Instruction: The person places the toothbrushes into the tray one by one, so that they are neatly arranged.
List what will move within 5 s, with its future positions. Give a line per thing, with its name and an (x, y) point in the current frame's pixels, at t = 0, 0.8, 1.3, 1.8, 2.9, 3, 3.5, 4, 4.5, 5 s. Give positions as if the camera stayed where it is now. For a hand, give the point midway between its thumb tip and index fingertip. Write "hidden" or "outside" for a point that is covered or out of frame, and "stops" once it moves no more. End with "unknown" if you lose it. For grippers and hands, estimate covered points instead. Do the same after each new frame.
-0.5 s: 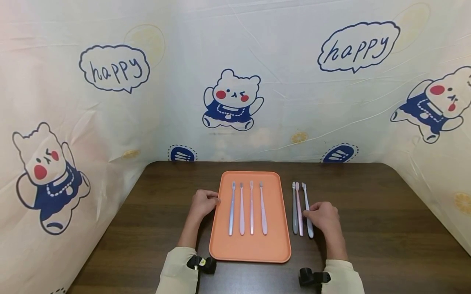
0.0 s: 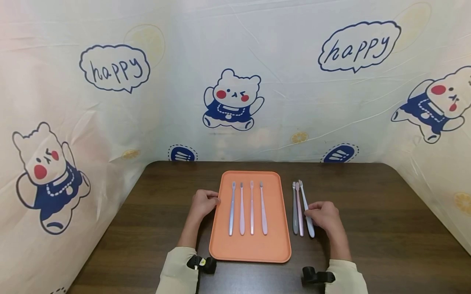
light blue toothbrush: (306, 209) (302, 206) (296, 206) (292, 206) (285, 207) (284, 207) (280, 207) (277, 207) (274, 208) (272, 209)
right hand: (301, 213) (296, 210) (291, 210) (287, 209) (279, 209) (278, 209) (275, 209) (271, 209) (267, 210) (266, 211)

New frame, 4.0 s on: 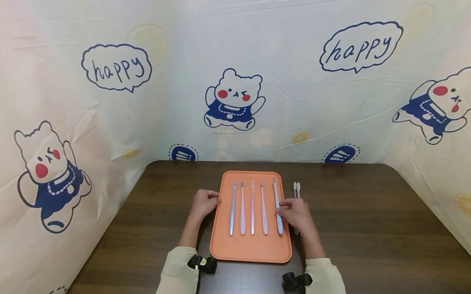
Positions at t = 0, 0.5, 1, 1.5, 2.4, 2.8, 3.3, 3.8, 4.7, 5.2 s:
right hand: (272, 209) (268, 210) (266, 211) (266, 212) (273, 207) (280, 205) (291, 205) (296, 211) (298, 214) (297, 218)

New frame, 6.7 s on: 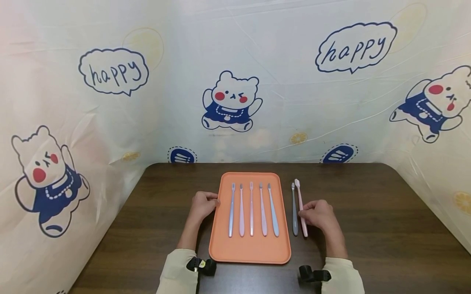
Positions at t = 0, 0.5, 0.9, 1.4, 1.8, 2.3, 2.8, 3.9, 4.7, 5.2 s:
pink toothbrush: (301, 208) (295, 206) (289, 205) (282, 205) (280, 206) (280, 207) stops
right hand: (295, 214) (289, 211) (283, 209) (276, 210) (274, 209) (273, 210) (273, 212) (279, 207) (289, 207) (291, 209)

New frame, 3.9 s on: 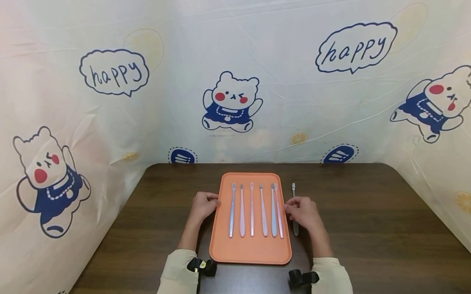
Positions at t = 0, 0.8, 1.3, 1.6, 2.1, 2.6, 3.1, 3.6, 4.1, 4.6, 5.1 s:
right hand: (280, 207) (289, 207) (292, 209) (292, 210) (291, 214) (291, 214) (292, 215) (293, 216) (292, 214) (291, 212) (289, 209)

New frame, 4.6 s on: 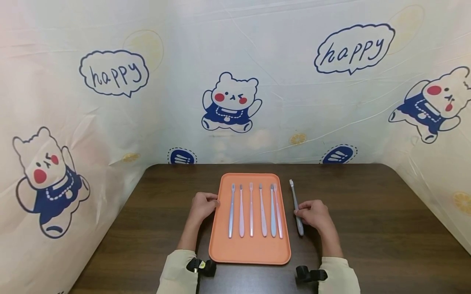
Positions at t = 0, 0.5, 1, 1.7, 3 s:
gray toothbrush: (296, 207) (294, 205) (293, 205) (289, 205) (283, 209)
right hand: (290, 212) (288, 210) (287, 209) (284, 209) (277, 212)

